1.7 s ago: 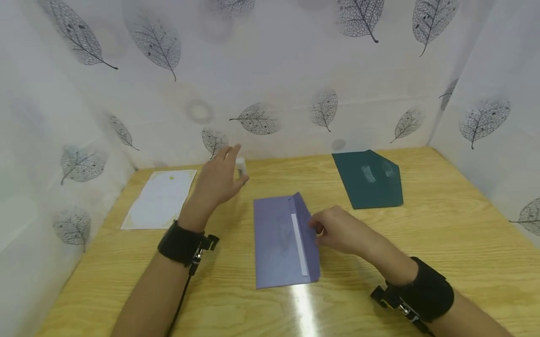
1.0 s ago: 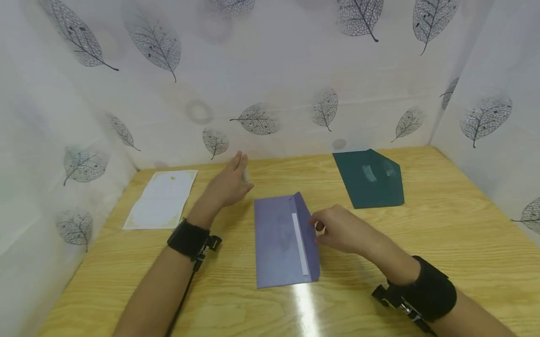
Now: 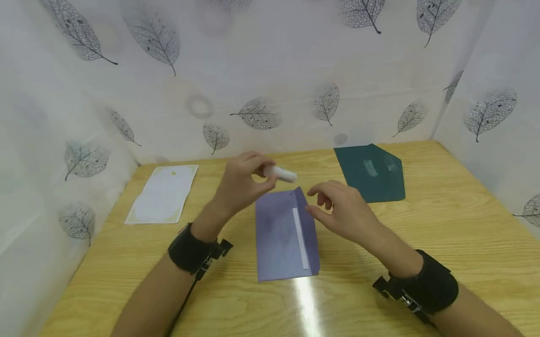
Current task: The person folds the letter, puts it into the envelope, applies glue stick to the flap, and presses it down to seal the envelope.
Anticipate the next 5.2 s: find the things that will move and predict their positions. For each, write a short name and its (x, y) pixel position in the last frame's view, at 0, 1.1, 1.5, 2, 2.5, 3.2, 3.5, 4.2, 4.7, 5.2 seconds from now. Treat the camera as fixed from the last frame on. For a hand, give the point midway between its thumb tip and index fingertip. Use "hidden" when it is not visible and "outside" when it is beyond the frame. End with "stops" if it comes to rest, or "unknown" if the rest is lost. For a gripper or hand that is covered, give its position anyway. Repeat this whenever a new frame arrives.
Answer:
white glue stick: (283, 174) (296, 219) (298, 219) (301, 219) (304, 219) (313, 220) (311, 218) (312, 216) (313, 212) (313, 207)
translucent glue stick cap: (268, 170) hidden hidden hidden hidden hidden hidden (265, 179) (245, 173) hidden
left hand: (274, 171) (305, 228) (307, 229) (302, 226) (300, 228) (295, 220) (286, 214) (270, 182) (248, 169) (237, 194)
right hand: (308, 204) (297, 222) (296, 223) (293, 220) (295, 217) (294, 214) (296, 215) (297, 216) (298, 208) (304, 202)

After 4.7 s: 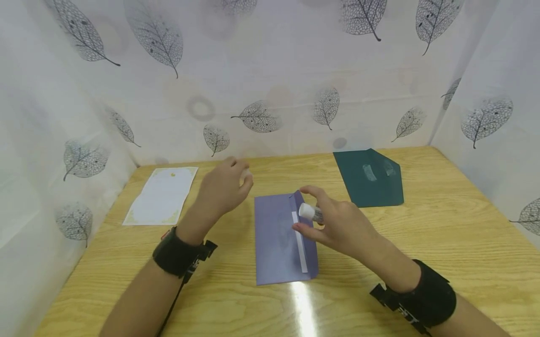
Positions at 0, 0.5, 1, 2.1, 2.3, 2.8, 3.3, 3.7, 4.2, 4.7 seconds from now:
white glue stick: (314, 214) (314, 209) (314, 208) (312, 196) (313, 198) (316, 205) (316, 199) (318, 206) (314, 206) (315, 201)
translucent glue stick cap: (246, 175) hidden hidden hidden hidden (230, 199) stops
left hand: (249, 171) (237, 196) (233, 202) (268, 195) (287, 211) (310, 231) (311, 227) (304, 230) (314, 234) (314, 232)
right hand: (298, 211) (305, 204) (309, 202) (307, 190) (305, 195) (313, 197) (312, 197) (316, 203) (306, 203) (308, 205)

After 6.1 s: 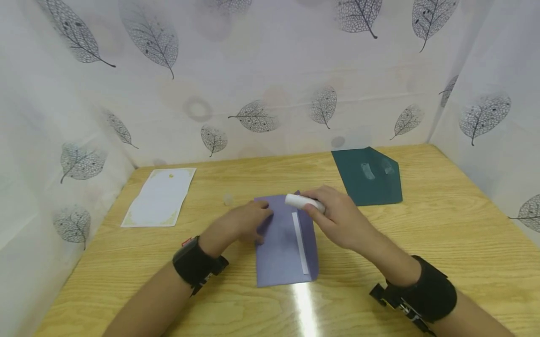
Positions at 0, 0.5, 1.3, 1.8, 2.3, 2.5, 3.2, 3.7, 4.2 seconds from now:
white glue stick: (306, 204) (309, 226) (306, 235) (306, 236) (307, 249) (305, 247) (308, 241) (305, 239) (309, 247)
purple envelope: (286, 240) (305, 260) (308, 262) stops
left hand: (268, 228) (278, 243) (282, 251) stops
right hand: (302, 203) (305, 227) (302, 240) (303, 240) (303, 253) (301, 250) (307, 246) (302, 245) (308, 252)

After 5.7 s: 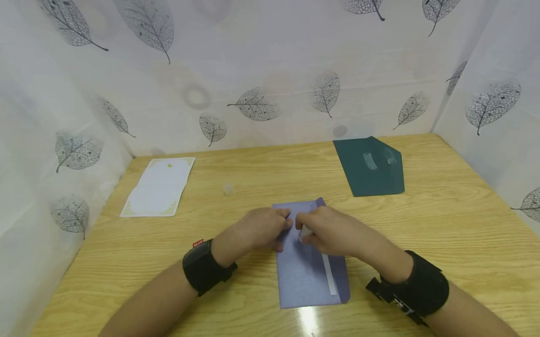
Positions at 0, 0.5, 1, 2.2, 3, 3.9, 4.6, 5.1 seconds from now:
white glue stick: (305, 232) (311, 240) (308, 229) (312, 239) (313, 226) (312, 201) (310, 193) (306, 193)
left hand: (285, 241) (283, 241) (285, 240) (286, 239) (285, 240) (285, 240) (314, 213) (315, 215)
right hand: (301, 237) (307, 244) (304, 233) (309, 244) (307, 229) (308, 203) (314, 197) (309, 206)

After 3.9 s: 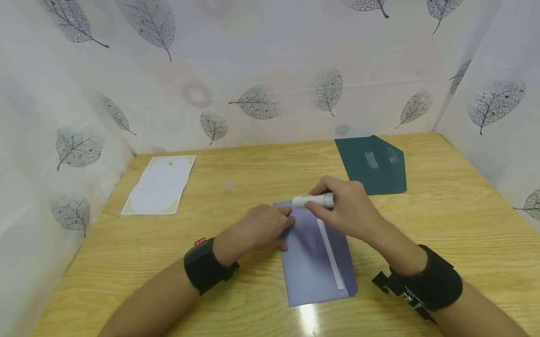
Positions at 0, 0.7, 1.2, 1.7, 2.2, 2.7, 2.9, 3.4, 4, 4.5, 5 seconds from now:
white glue stick: (314, 200) (313, 192) (308, 192) (310, 192) (317, 185) (319, 183) (320, 185) (319, 185) (326, 179) (323, 181) (321, 183)
left hand: (287, 239) (316, 212) (317, 214) (313, 196) (312, 195) (316, 211) (317, 215) (319, 215) (296, 190) (252, 177) (240, 187)
right hand: (310, 202) (316, 196) (311, 205) (315, 197) (328, 182) (329, 178) (331, 181) (331, 180) (336, 174) (332, 175) (329, 176)

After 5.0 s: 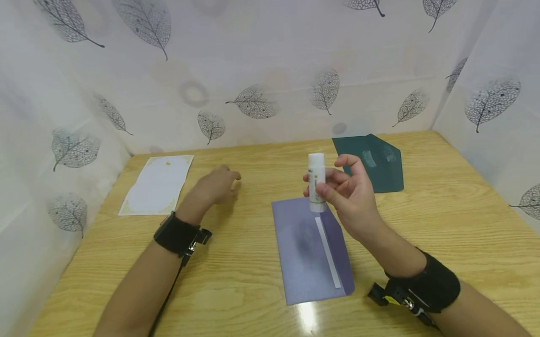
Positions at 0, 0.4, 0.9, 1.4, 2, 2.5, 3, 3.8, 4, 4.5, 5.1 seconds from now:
white glue stick: (317, 183) (316, 183) (315, 185) (312, 187) (315, 188) (314, 192) (310, 191) (255, 150) (250, 152) (236, 157) (231, 171)
translucent glue stick cap: hidden hidden (264, 177) (277, 178) (282, 183) (288, 190) (284, 190) (235, 153) (234, 153) (224, 153) (227, 161)
left hand: (237, 186) (232, 188) (267, 177) (277, 178) (283, 182) (292, 191) (295, 192) (247, 150) (244, 149) (230, 153) (229, 162)
right hand: (325, 175) (321, 178) (316, 182) (310, 186) (308, 188) (307, 191) (302, 192) (318, 176) (319, 182) (325, 215) (326, 213)

